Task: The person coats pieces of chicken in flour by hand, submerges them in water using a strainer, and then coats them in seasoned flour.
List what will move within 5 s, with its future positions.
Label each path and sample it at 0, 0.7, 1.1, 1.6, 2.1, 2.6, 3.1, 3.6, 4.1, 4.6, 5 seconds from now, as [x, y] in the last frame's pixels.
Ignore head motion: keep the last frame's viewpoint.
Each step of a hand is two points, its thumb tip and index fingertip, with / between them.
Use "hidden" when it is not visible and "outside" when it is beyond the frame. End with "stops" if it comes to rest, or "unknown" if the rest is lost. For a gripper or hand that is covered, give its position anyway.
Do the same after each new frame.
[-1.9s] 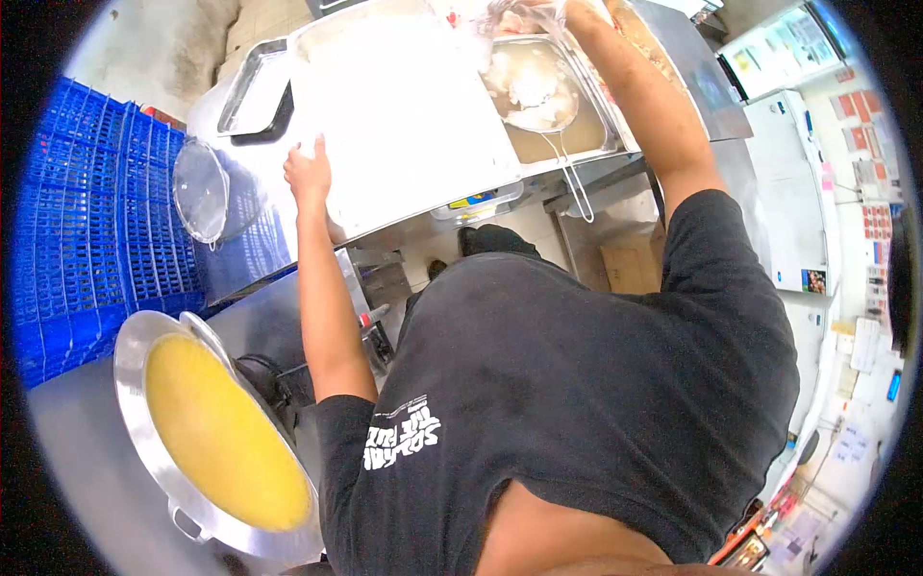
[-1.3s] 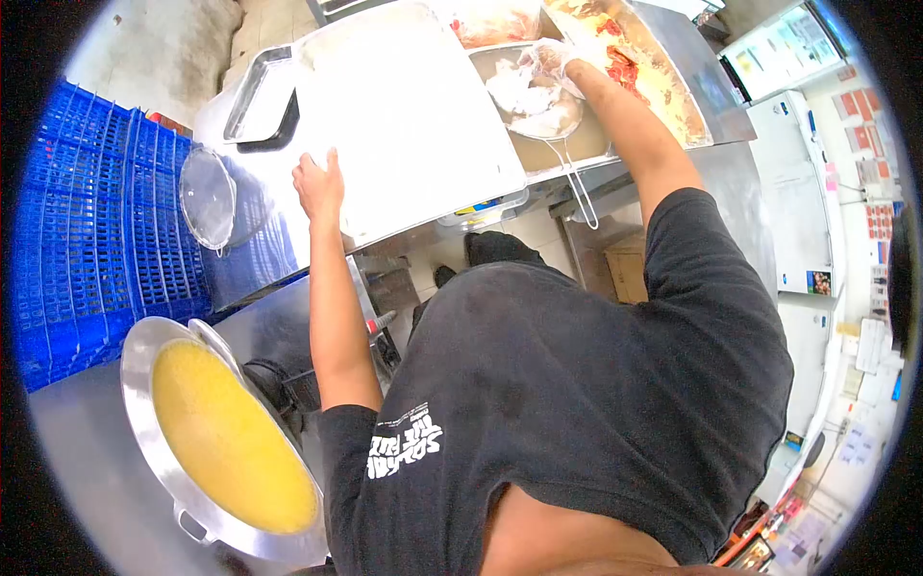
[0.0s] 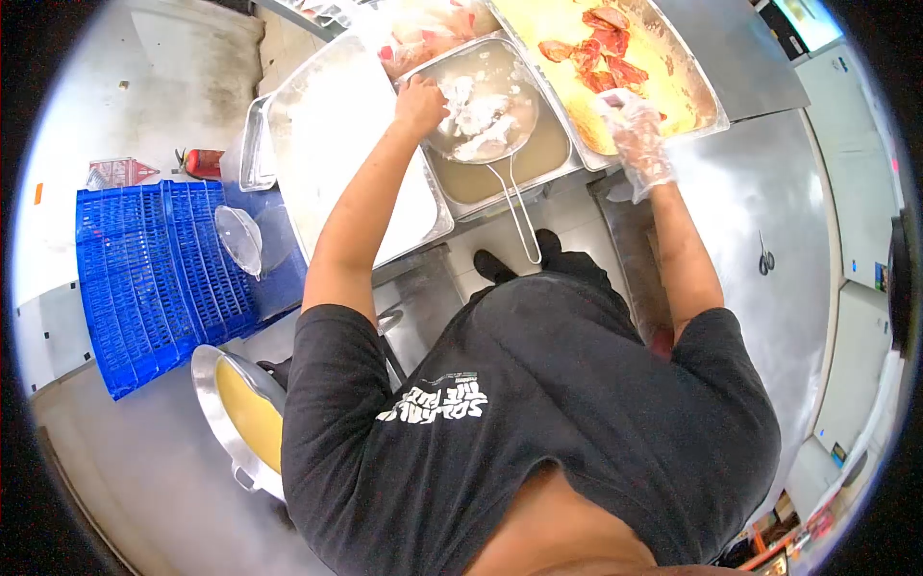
left hand: [446, 113]/[443, 104] [471, 89]/[467, 83] [491, 112]/[486, 104] [497, 102]/[493, 98] [473, 123]/[467, 114] [467, 125]/[463, 120] [478, 114]/[473, 111] [477, 145]/[472, 138] [479, 144]/[474, 140] [459, 149]/[455, 150] [500, 189]/[491, 202]
right hand: [597, 107]/[597, 102] [620, 101]/[622, 101] [620, 104]/[623, 103] [620, 103]/[624, 104] [618, 104]/[623, 108] [618, 103]/[625, 107] [617, 102]/[624, 107] [615, 105]/[622, 109] stops

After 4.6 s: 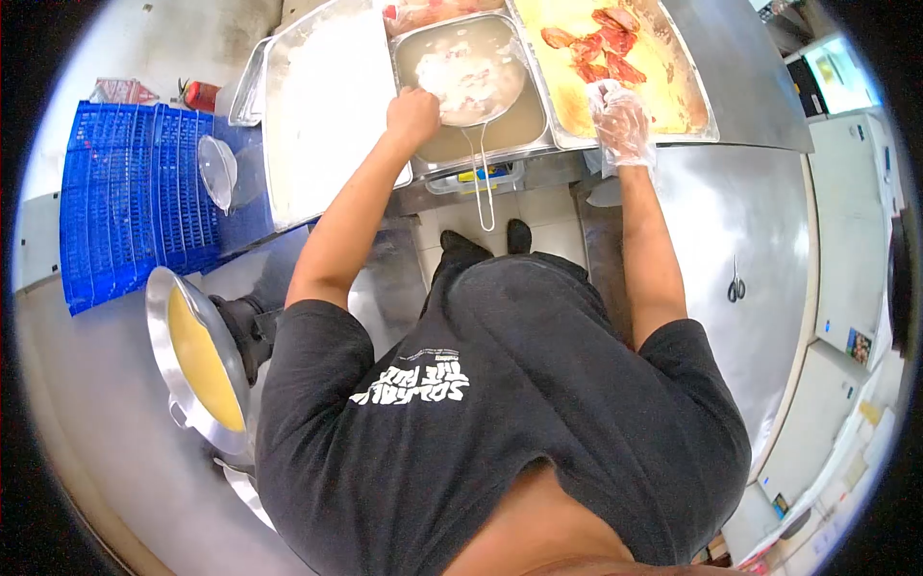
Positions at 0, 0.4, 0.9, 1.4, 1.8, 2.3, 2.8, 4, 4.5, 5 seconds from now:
metal mesh strainer with wire handle: [472, 82] [472, 82] [466, 73] [463, 73] [455, 56] [446, 60] [444, 60] [426, 31] [420, 30] [449, 70]
bunch of pale floured chicken pieces: [467, 79] [467, 79] [462, 73] [460, 71] [449, 51] [437, 56] [435, 58] [418, 30] [414, 31] [435, 66]
left hand: [433, 110]/[430, 110] [463, 152]/[453, 164] [501, 138]/[496, 153] [507, 155]/[492, 169] [503, 151]/[484, 165] [495, 156]/[473, 166] [488, 155]/[465, 167] [478, 159]/[452, 168] [463, 158]/[432, 162] [469, 167]/[445, 176]

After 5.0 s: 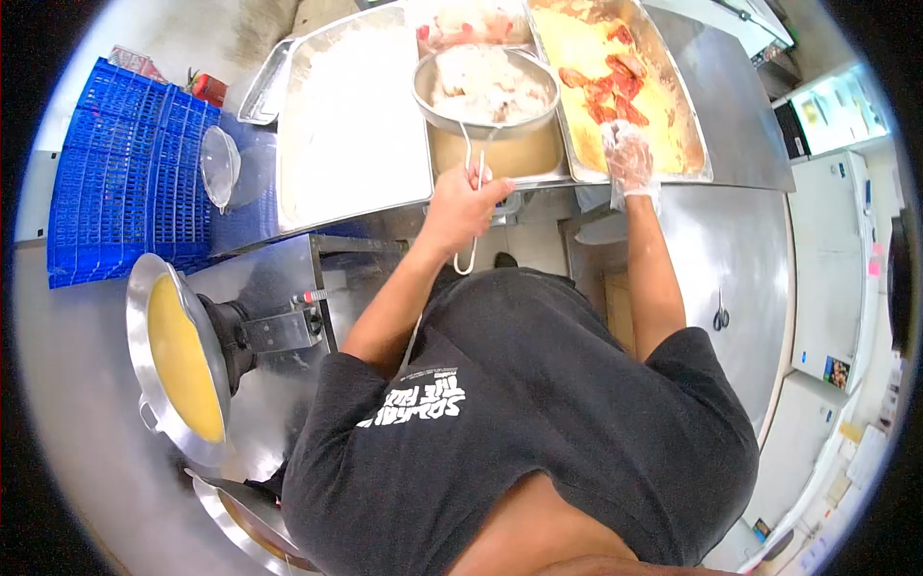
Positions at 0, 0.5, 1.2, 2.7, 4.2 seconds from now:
metal mesh strainer with wire handle: [485, 92] [486, 86] [479, 88] [361, 67] [486, 108]
bunch of pale floured chicken pieces: [487, 84] [489, 80] [481, 86] [354, 128] [354, 128]
left hand: [510, 181]/[485, 187] [513, 176]/[490, 183] [503, 189]/[481, 193] [367, 144]/[373, 159] [278, 172]/[271, 180]
right hand: [608, 129]/[613, 134] [607, 129]/[612, 133] [605, 128]/[612, 132] [604, 128]/[610, 132] [411, 180]/[413, 176]

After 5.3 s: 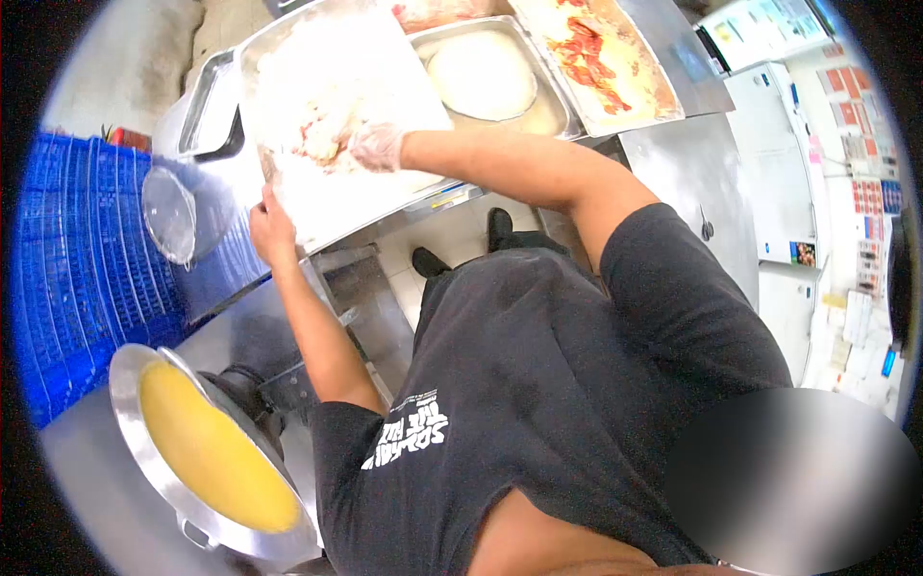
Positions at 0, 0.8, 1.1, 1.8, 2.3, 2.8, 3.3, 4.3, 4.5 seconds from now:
bunch of red marinated chicken pieces: [586, 60] [586, 60] [586, 60] [589, 43] [591, 37] [591, 37] [606, 24] [591, 28] [572, 32]
left hand: [267, 187]/[269, 206] [508, 47]/[484, 33] [564, 26]/[530, 17] [565, 26]/[528, 17] [560, 23]/[527, 16] stops
right hand: [337, 165]/[328, 154] [624, 66]/[622, 67] [636, 108]/[634, 99] [607, 76]/[600, 75] outside [532, 20]/[523, 16] [591, 94]/[578, 84] [564, 2]/[557, 6] [555, 18]/[536, 12]

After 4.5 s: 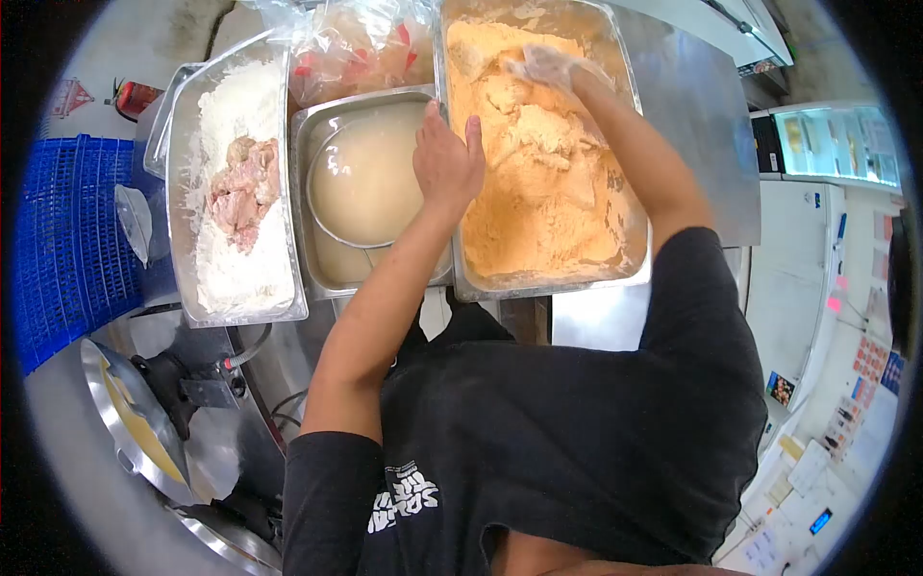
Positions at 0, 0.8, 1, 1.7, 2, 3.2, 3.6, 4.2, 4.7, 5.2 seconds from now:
bunch of red marinated chicken pieces: [535, 118] [550, 128] [547, 131] [526, 134] hidden hidden hidden [547, 125] [547, 145] [547, 145]
left hand: [476, 122]/[433, 104] [479, 122]/[434, 106] [479, 125]/[436, 108] [481, 126]/[436, 108] [485, 143]/[459, 129] [496, 123]/[453, 110] [475, 124]/[435, 109] [481, 127]/[435, 113] stops
right hand: [529, 86]/[508, 72] [550, 117]/[561, 94] [562, 156]/[569, 125] [538, 246]/[559, 205] [492, 178]/[502, 133] [480, 129]/[480, 87] [488, 209]/[470, 166] [567, 155]/[560, 123] [562, 180]/[578, 140] [527, 242]/[502, 204]

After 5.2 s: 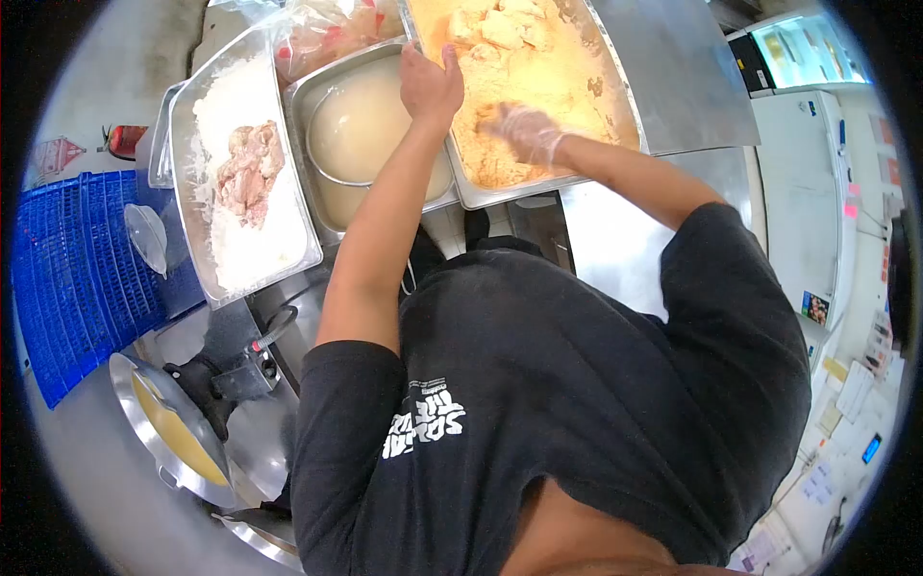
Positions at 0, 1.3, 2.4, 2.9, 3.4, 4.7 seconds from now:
bunch of red marinated chicken pieces: [499, 32] [499, 32] [498, 44] [493, 46] [507, 58] [490, 45]
right hand: [516, 147]/[485, 116] [495, 128]/[465, 108] [500, 91]/[505, 75] [506, 105]/[496, 86] [498, 91]/[504, 87] [474, 112]/[469, 77]

